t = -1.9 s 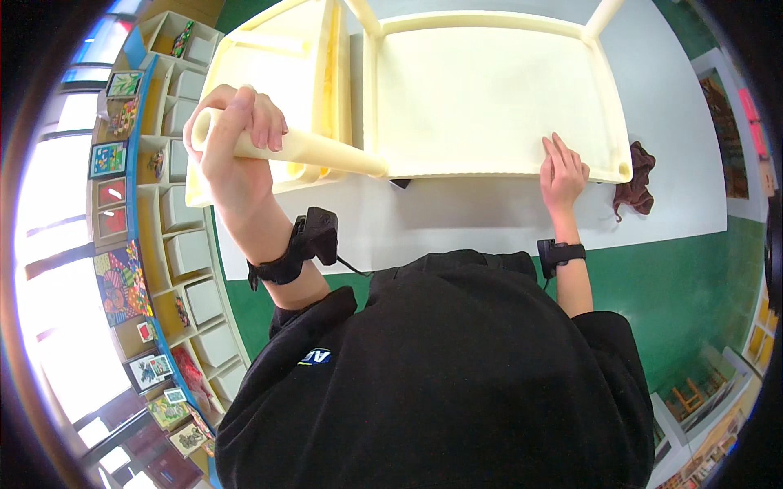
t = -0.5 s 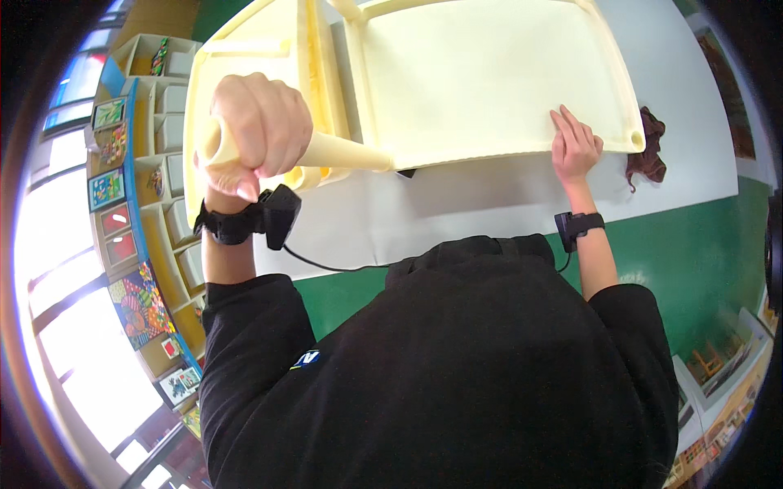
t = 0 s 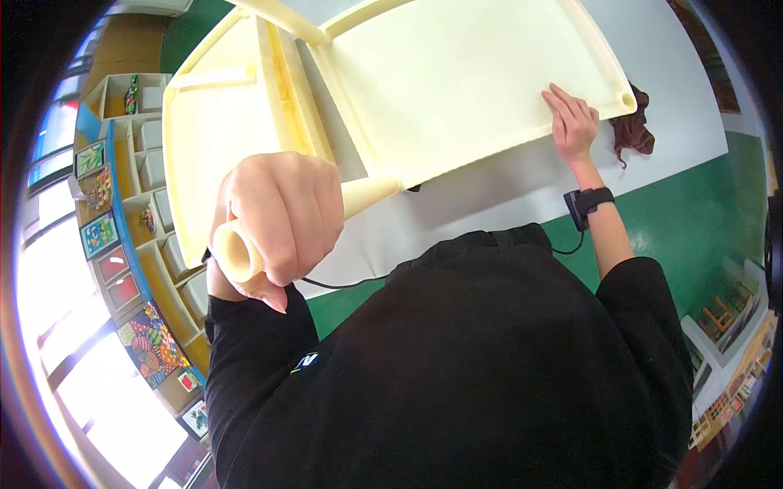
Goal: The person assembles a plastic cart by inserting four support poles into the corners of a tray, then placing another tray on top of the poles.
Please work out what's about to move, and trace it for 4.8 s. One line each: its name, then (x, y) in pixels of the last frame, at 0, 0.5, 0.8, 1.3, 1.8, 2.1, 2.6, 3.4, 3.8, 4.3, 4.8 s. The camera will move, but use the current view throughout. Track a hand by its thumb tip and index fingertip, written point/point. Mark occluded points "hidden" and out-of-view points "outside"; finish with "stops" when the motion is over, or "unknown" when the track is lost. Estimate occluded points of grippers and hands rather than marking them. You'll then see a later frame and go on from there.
cream support pole: (336, 205) (316, 165) (322, 154) (325, 146) (322, 151) (325, 160) (317, 166) (311, 153) stops
cream support pole: (214, 78) (214, 78) (214, 78) (214, 78) (214, 78) (214, 78) (214, 78) (215, 70) (210, 79) (72, 150) (487, 227)
left hand: (271, 312)/(274, 282) (273, 125)/(261, 128) (262, 101)/(264, 132) (285, 127)/(267, 143) (302, 178)/(263, 162) (293, 234)/(272, 194) (297, 245)/(288, 201) (236, 81)/(243, 48) (232, 77)/(239, 63) (65, 212)/(37, 219) (481, 363)/(428, 429)
right hand: (558, 111)/(546, 93) (552, 106)/(544, 90) (549, 108)/(544, 93) (554, 108)/(548, 94) (554, 110)/(547, 95) (557, 110)/(549, 92) (561, 113)/(556, 93) (555, 112)/(553, 93) (554, 109)/(552, 92) (559, 106)/(559, 89) (484, 212)/(484, 236)

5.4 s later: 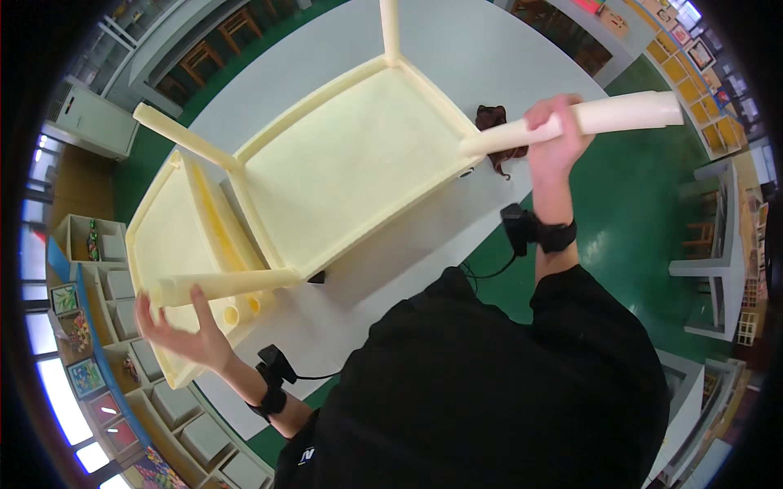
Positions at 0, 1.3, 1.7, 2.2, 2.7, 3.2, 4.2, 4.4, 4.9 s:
cream support pole: (565, 122) (517, 85) (522, 85) (516, 85) (518, 88) (520, 83) (527, 96) stops
right hand: (547, 102)/(554, 105) (497, 79)/(503, 77) (511, 100)/(516, 94) (501, 64)/(512, 62) (504, 68)/(513, 68) (506, 63)/(510, 64) (503, 72)/(510, 78) (507, 86)/(520, 90) (536, 115)/(532, 107)

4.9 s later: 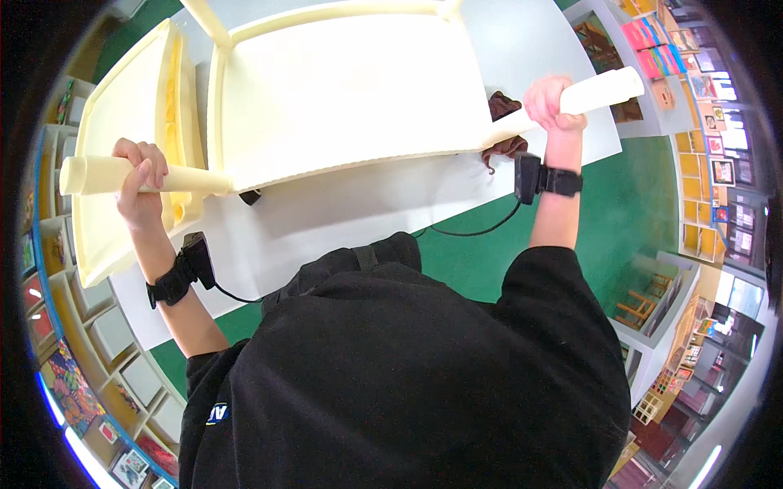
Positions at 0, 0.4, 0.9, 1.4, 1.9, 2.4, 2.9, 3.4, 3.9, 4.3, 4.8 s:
cream wheeled cart base tray: (347, 90) (347, 90) (347, 90) (327, 78) (323, 71) (327, 50) (313, 40) (353, 37) (355, 39) (356, 40) (377, 36)
cream support pole: (152, 176) (149, 178) (156, 177) (152, 174) (155, 176) (300, 115) (154, 48) outside outside outside outside
cream support pole: (560, 105) (558, 112) (554, 102) (549, 102) (542, 76) outside (360, 79) (209, 50) (212, 47) (211, 53) (242, 56)
cream tray with grid underside: (120, 132) (120, 132) (120, 132) (120, 132) (120, 132) (120, 132) (120, 132) (116, 150) (115, 141) (89, 132) (52, 149)
left hand: (143, 161)/(136, 168) (143, 162)/(136, 167) (153, 169)/(142, 168) (162, 167)/(148, 168) (173, 159)/(160, 165) (264, 206)/(238, 135) (149, 225)/(126, 208) (139, 210)/(143, 224) (113, 208)/(121, 224) (53, 230)/(70, 229) unknown
right hand: (561, 125)/(559, 116) (540, 94)/(544, 100) (536, 103)/(544, 106) (540, 119)/(546, 113) (540, 76)/(522, 67) (420, 50)/(439, 27) (306, 122)/(319, 118) (428, 98)/(434, 99) (417, 104)/(425, 106) (405, 108)/(411, 119) (459, 94)/(461, 104)

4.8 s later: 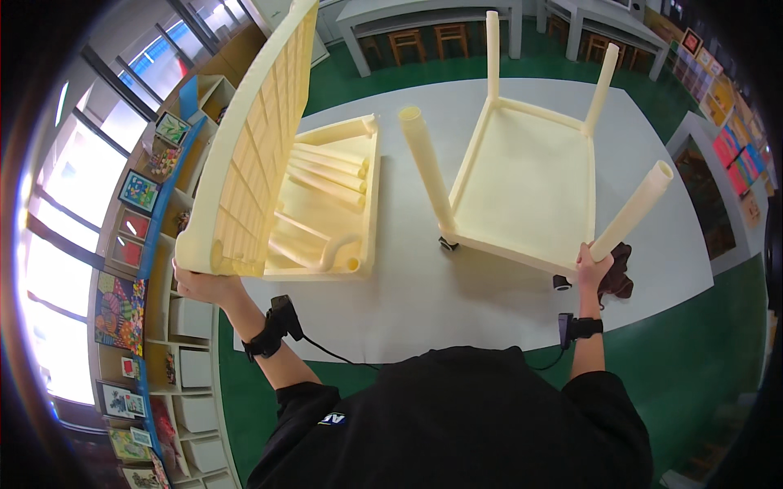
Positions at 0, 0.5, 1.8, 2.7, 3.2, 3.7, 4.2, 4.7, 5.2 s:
cream wheeled cart base tray: (529, 183) (547, 176) (615, 206) (619, 212) (622, 212) (618, 200) (612, 189) (615, 187) (612, 180)
cream support pole: (493, 56) (444, 73) (511, 104) (519, 115) (517, 118) (515, 123) (510, 133) stops
cream support pole: (429, 174) (425, 223) (490, 258) (502, 269) (499, 271) (497, 274) stops
cream tray with grid underside: (251, 153) (273, 146) (389, 136) (380, 125) (395, 127) (415, 130) (413, 148) stops
left hand: (214, 232)/(187, 238) (180, 263)/(183, 232) (291, 189)/(304, 171) (288, 177)/(299, 160) (301, 174)/(313, 158) (324, 181)/(344, 176) (335, 195)/(352, 195) (337, 195)/(349, 194) (338, 200)/(345, 199)
right hand: (584, 244)/(585, 253) (620, 213)/(625, 220) (675, 244)/(679, 229) (674, 239)/(680, 226) (666, 237)/(673, 231) (652, 235)/(658, 227) (630, 237)/(639, 236) (625, 245)/(631, 239) (626, 239)/(633, 235)

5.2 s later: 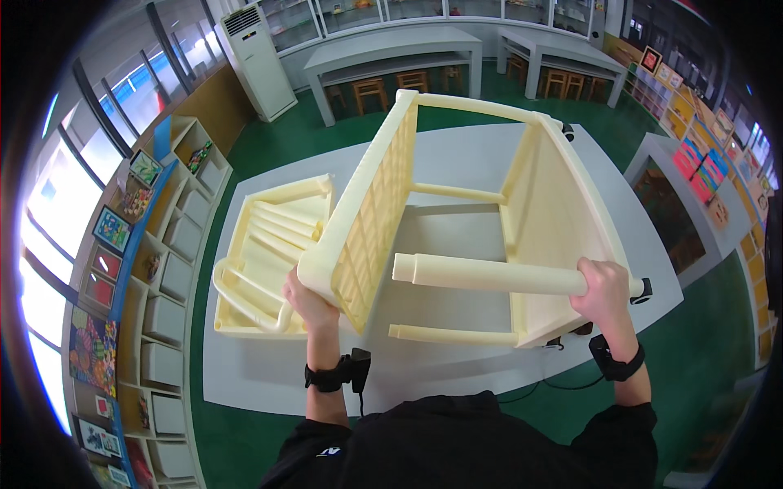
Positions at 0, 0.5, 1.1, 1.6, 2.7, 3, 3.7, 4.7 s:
cream wheeled cart base tray: (563, 226) (553, 235) (535, 247) (532, 244) (533, 237) (534, 236) (542, 218) (535, 230)
cream support pole: (458, 192) (452, 201) (442, 216) (438, 215) (441, 206) (442, 204) (452, 193) (445, 197)
cream support pole: (453, 335) (447, 341) (440, 342) (436, 343) (440, 343) (440, 340) (450, 338) (446, 335)
cream tray with grid underside: (369, 210) (367, 224) (361, 244) (359, 246) (363, 239) (362, 234) (370, 218) (370, 233)
left hand: (294, 265)/(301, 263) (298, 271)/(312, 266) (303, 270)/(313, 260) (296, 266)/(309, 254) (300, 279)/(312, 266) (299, 277)/(312, 267) (313, 283)/(323, 274) (314, 228)/(343, 208)
right hand: (579, 282)/(586, 278) (570, 292)/(575, 283) (557, 281)/(561, 272) (554, 280)/(557, 272) (551, 293)/(549, 280) (552, 293)/(552, 281) (534, 300)/(537, 292) (545, 302)/(544, 293)

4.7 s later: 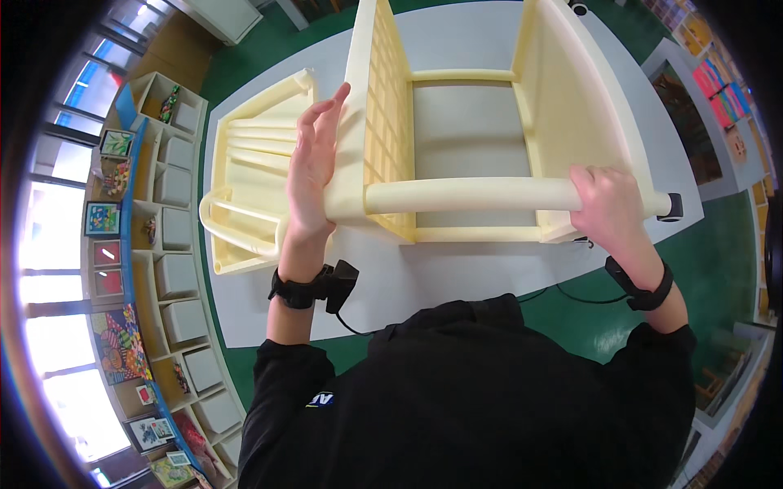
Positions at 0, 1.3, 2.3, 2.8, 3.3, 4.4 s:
cream wheeled cart base tray: (573, 116) (586, 110) (597, 148) (600, 161) (564, 103) (576, 106)
cream tray with grid underside: (379, 122) (375, 105) (361, 156) (347, 178) (377, 114) (382, 105)
left hand: (305, 130)/(338, 98) (270, 178)/(285, 153) (383, 218)/(389, 212) (378, 216)/(384, 213) (379, 209)/(382, 202) (370, 69)/(352, 83)
right hand: (585, 199)/(586, 190) (610, 203)/(637, 147) (574, 221)/(574, 211) (595, 236)/(591, 225) (596, 208)/(589, 197) (599, 117)/(605, 103)

